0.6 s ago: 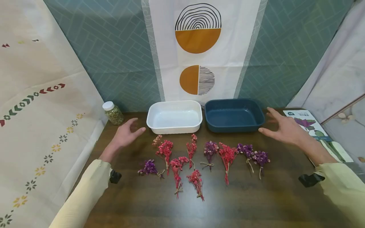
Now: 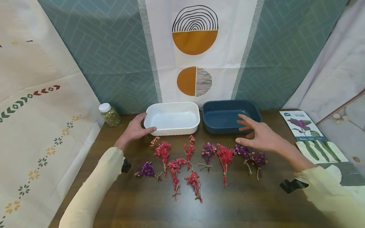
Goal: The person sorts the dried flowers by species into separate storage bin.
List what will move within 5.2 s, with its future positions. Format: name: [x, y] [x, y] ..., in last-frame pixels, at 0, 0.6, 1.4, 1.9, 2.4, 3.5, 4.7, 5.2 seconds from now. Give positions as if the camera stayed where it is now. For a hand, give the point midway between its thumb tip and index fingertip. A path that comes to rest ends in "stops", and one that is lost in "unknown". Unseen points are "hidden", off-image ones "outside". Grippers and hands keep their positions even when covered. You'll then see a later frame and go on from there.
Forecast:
purple dried flower bunch: [147, 170] [147, 170] [147, 170] [147, 170] [147, 170] [144, 171] [141, 175] [144, 171]
right hand: [237, 127] [219, 133] [186, 151] [162, 164] [148, 172] [144, 170] [143, 173] [145, 170]

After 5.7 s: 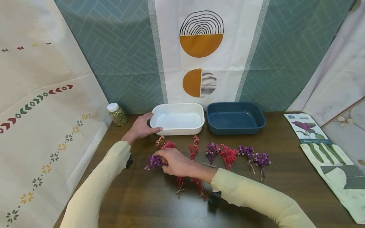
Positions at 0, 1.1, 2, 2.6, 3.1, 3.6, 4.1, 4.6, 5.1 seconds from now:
purple dried flower bunch: [156, 162] [170, 138] [170, 120] [169, 119] [169, 121] [171, 124] stops
right hand: [156, 162] [171, 138] [170, 121] [170, 120] [169, 121] [174, 117] [189, 114] [200, 128] [205, 149]

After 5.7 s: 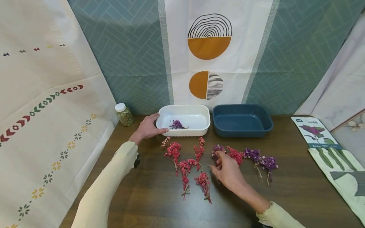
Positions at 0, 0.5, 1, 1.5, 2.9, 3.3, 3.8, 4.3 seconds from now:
purple dried flower bunch: [218, 153] [217, 153] [217, 152] [216, 151] [217, 143] [222, 140] [218, 132] [211, 120]
red dried flower bunch: [235, 156] [235, 156] [235, 156] [235, 156] [227, 162] [217, 156] stops
right hand: [211, 161] [212, 161] [211, 161] [214, 159] [219, 150] [226, 145] [223, 137] [215, 126]

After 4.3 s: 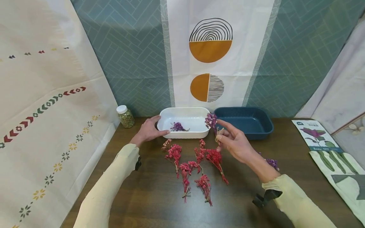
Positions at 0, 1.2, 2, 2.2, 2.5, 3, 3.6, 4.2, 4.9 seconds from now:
purple dried flower bunch: [212, 122] [189, 113] [185, 118] [182, 120] [183, 125] stops
right hand: [216, 128] [191, 115] [187, 119] [187, 120] [190, 120] [201, 115] [215, 119] [237, 130] [258, 155]

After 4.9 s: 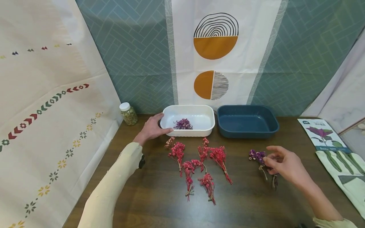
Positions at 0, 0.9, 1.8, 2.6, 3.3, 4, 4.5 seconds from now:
purple dried flower bunch: [258, 156] [258, 157] [258, 156] [255, 154] [255, 153] [247, 147] [234, 136]
right hand: [264, 155] [262, 162] [260, 160] [259, 158] [259, 157] [251, 151] [238, 141]

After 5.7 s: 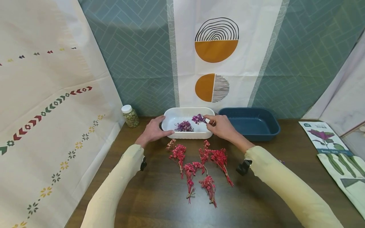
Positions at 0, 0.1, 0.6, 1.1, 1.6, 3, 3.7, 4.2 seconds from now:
purple dried flower bunch: [199, 119] [197, 118] [193, 119] [191, 122] [198, 122] [201, 122] stops
right hand: [203, 121] [201, 120] [197, 120] [196, 123] [201, 119] [263, 146] [285, 164] [280, 164]

